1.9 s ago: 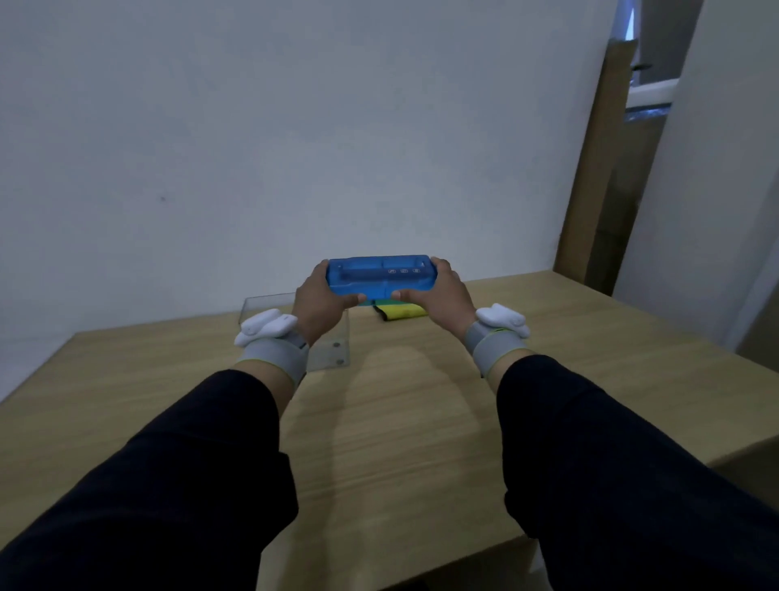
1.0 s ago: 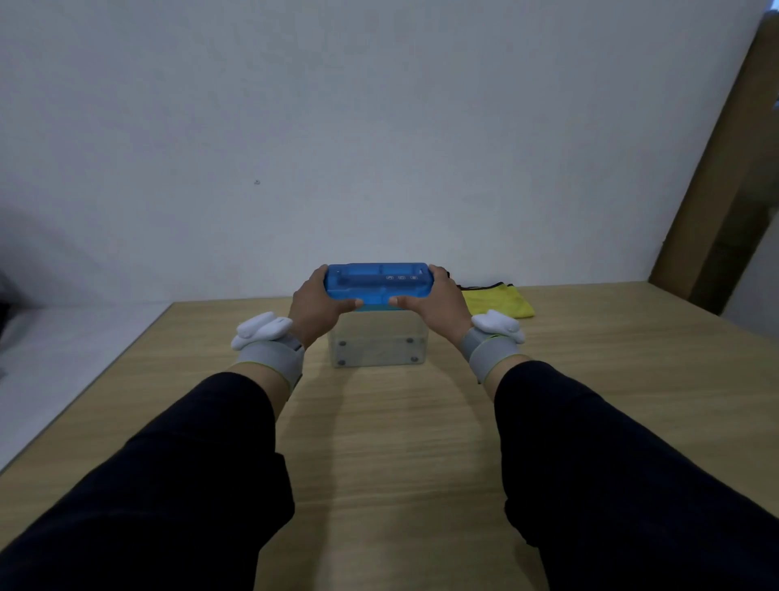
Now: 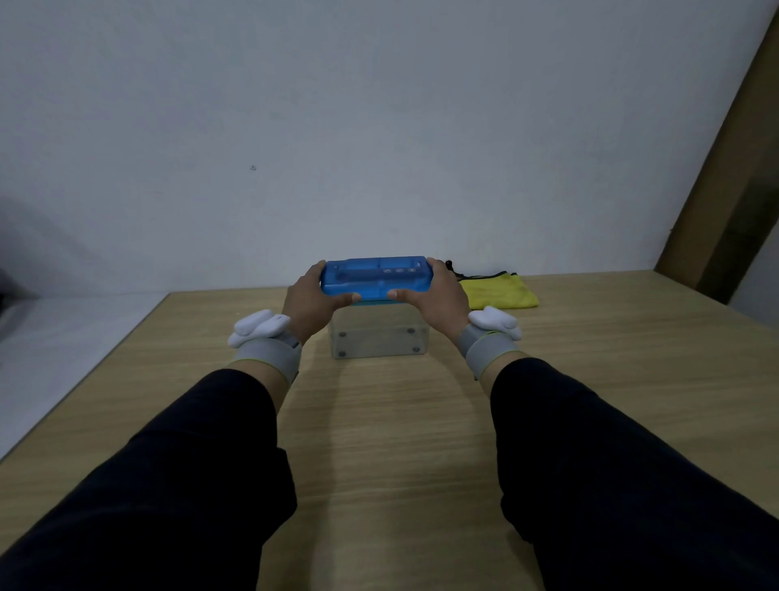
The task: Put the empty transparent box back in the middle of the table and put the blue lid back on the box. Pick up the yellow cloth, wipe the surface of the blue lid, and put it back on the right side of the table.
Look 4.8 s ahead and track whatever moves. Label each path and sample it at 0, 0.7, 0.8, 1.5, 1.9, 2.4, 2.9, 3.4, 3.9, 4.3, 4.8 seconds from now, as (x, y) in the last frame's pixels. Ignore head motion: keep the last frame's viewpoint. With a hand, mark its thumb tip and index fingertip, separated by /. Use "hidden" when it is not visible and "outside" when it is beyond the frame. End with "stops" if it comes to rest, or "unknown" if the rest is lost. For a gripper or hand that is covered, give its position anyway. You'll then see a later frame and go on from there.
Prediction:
left hand: (360, 292)/(326, 260) (360, 293)/(325, 259) (362, 294)/(323, 254) (382, 280)/(359, 245) (382, 292)/(362, 249) (381, 293)/(361, 252) (374, 301)/(348, 255) (372, 297)/(342, 253) (371, 297)/(325, 258) (375, 299)/(325, 259) (472, 275)/(424, 222)
right hand: (388, 289)/(428, 257) (391, 291)/(428, 261) (393, 287)/(431, 259) (367, 258)/(371, 255) (367, 273)/(369, 258) (374, 289)/(377, 261) (391, 299)/(401, 261) (390, 297)/(407, 263) (407, 293)/(413, 263) (412, 290)/(422, 255) (505, 277)/(505, 244)

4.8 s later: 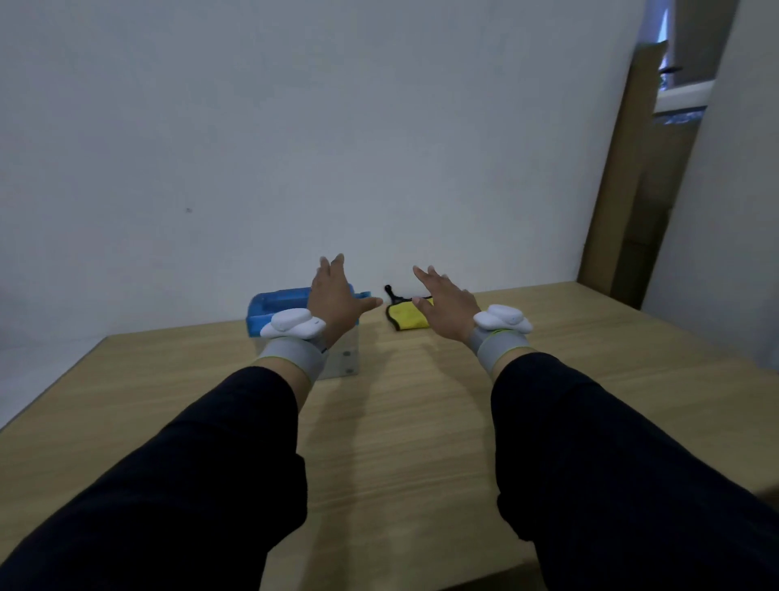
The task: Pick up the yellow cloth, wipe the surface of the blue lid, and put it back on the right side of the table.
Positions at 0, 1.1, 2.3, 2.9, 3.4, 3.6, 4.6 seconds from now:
yellow cloth: (415, 313) (415, 313) (437, 304) (446, 291) (411, 272) (380, 275) (301, 296)
left hand: (381, 296)/(337, 252) (418, 322)/(396, 316) (424, 313)/(410, 294) (430, 299)/(413, 269) (394, 277)/(374, 240) (367, 280)/(344, 248) (293, 292)/(264, 280)
right hand: (415, 297)/(415, 267) (456, 310)/(457, 296) (452, 309)/(452, 296) (467, 292)/(466, 278) (439, 269)/(434, 256) (410, 271)/(406, 257) (344, 286)/(340, 281)

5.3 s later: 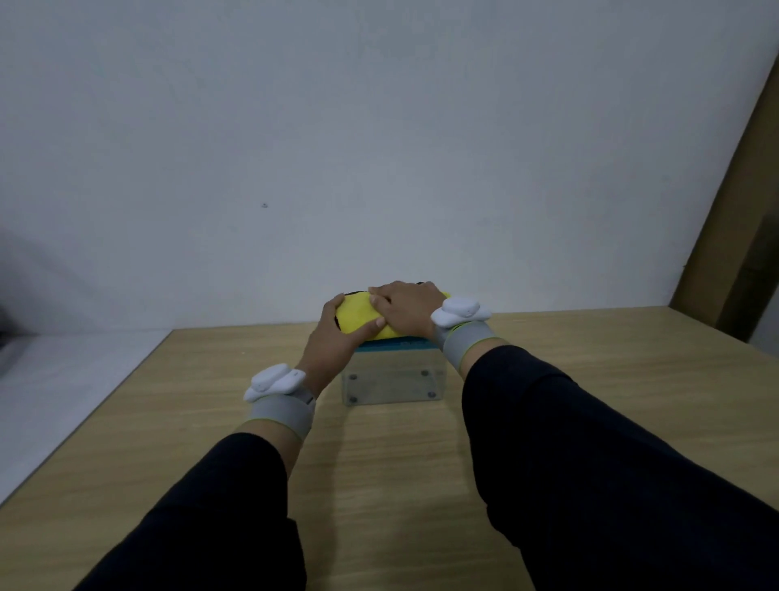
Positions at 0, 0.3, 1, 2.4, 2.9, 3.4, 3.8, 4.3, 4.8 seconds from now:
yellow cloth: (371, 312) (366, 313) (370, 315) (384, 308) (365, 308) (367, 316) (371, 316) (388, 319) (396, 316)
left hand: (384, 320)/(343, 293) (385, 333)/(331, 302) (378, 342)/(356, 322) (384, 340)/(357, 315) (382, 341)/(354, 320) (376, 344)/(361, 328) (374, 346)/(352, 322) (376, 345)/(351, 309) (382, 342)/(357, 316)
right hand: (377, 295)/(372, 288) (372, 292)/(364, 283) (338, 311)/(349, 294) (379, 296)/(396, 292) (350, 297)/(371, 295) (336, 309)/(356, 295) (343, 313)/(357, 293) (359, 317)/(372, 294) (383, 307)/(394, 289)

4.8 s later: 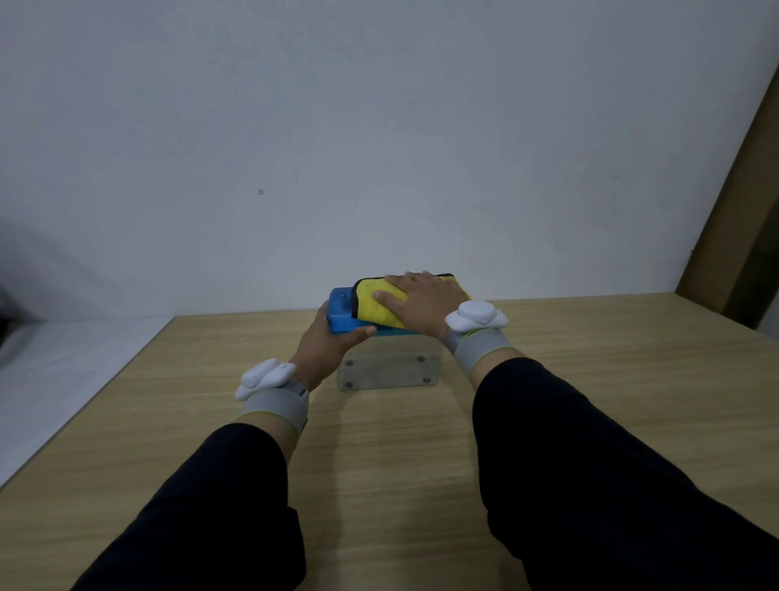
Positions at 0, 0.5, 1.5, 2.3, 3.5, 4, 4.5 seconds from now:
yellow cloth: (389, 302) (375, 297) (343, 301) (375, 306) (378, 297) (352, 295) (350, 298)
right hand: (376, 293)/(389, 275) (363, 285)/(382, 280) (317, 297)/(335, 281) (349, 303)/(359, 279) (370, 284)/(388, 278) (340, 284)/(362, 282) (327, 293)/(343, 281)

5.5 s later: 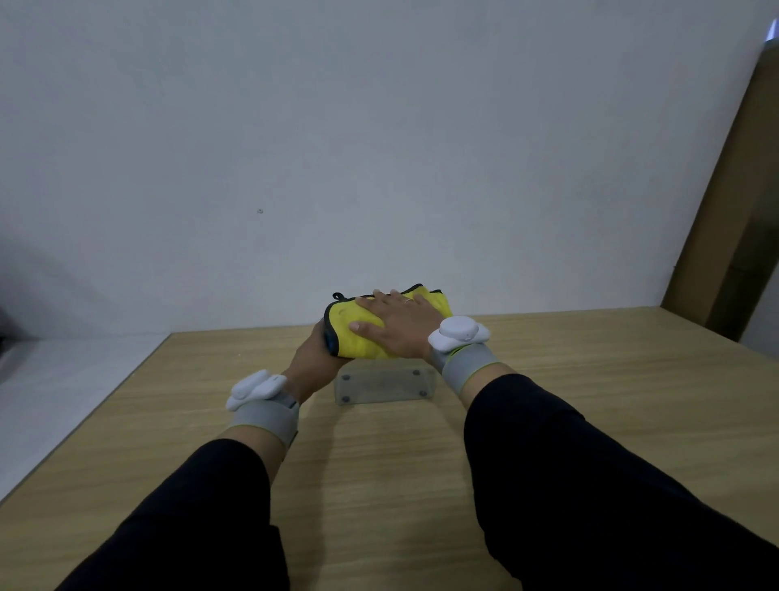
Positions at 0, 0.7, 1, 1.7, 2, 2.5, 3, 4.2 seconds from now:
yellow cloth: (377, 323) (390, 325) (396, 320) (473, 305) (518, 308) (528, 322) (508, 327) (509, 330)
left hand: (359, 348)/(337, 314) (356, 302)/(346, 323) (356, 292)/(345, 297) (434, 280)/(418, 283) (482, 284)/(466, 288) (493, 303)/(482, 308) (475, 308)/(467, 310) (481, 317)/(469, 311)
right hand: (353, 323)/(360, 296) (424, 299)/(427, 293) (443, 297)/(437, 289) (529, 296)/(515, 279) (575, 300)/(558, 285) (573, 309)/(563, 294) (540, 316)/(532, 302) (536, 317)/(525, 303)

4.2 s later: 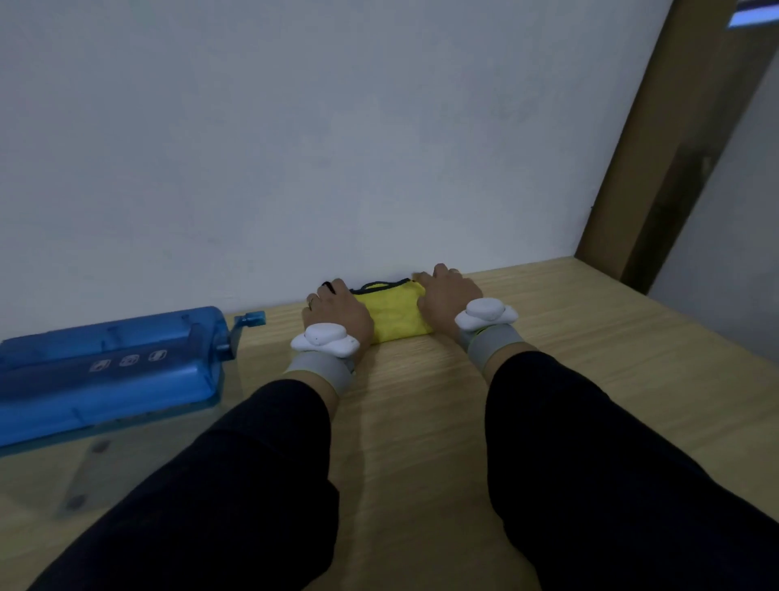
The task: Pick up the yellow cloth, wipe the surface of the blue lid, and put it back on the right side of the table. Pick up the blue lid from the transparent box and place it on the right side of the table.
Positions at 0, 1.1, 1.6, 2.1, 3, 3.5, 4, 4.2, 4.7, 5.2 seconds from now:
blue lid: (107, 374) (107, 374) (107, 374) (107, 374) (68, 342) (48, 285) (57, 276) stops
transparent box: (110, 459) (110, 459) (110, 459) (110, 459) (85, 439) (66, 363) (78, 342) stops
left hand: (348, 303)/(334, 293) (279, 312)/(217, 243) (126, 375)/(76, 302) (73, 425)/(17, 344) (33, 384)/outside (22, 314)/outside (41, 303)/outside (40, 306)/outside (44, 308)/outside outside
right hand: (426, 291)/(415, 271) (282, 295)/(299, 242) (136, 351)/(177, 289) (115, 383)/(181, 317) (106, 384)/(174, 289) (86, 318)/(141, 244) (93, 304)/(144, 240) (95, 307)/(147, 243) (93, 310)/(147, 244) (59, 268)/(145, 239)

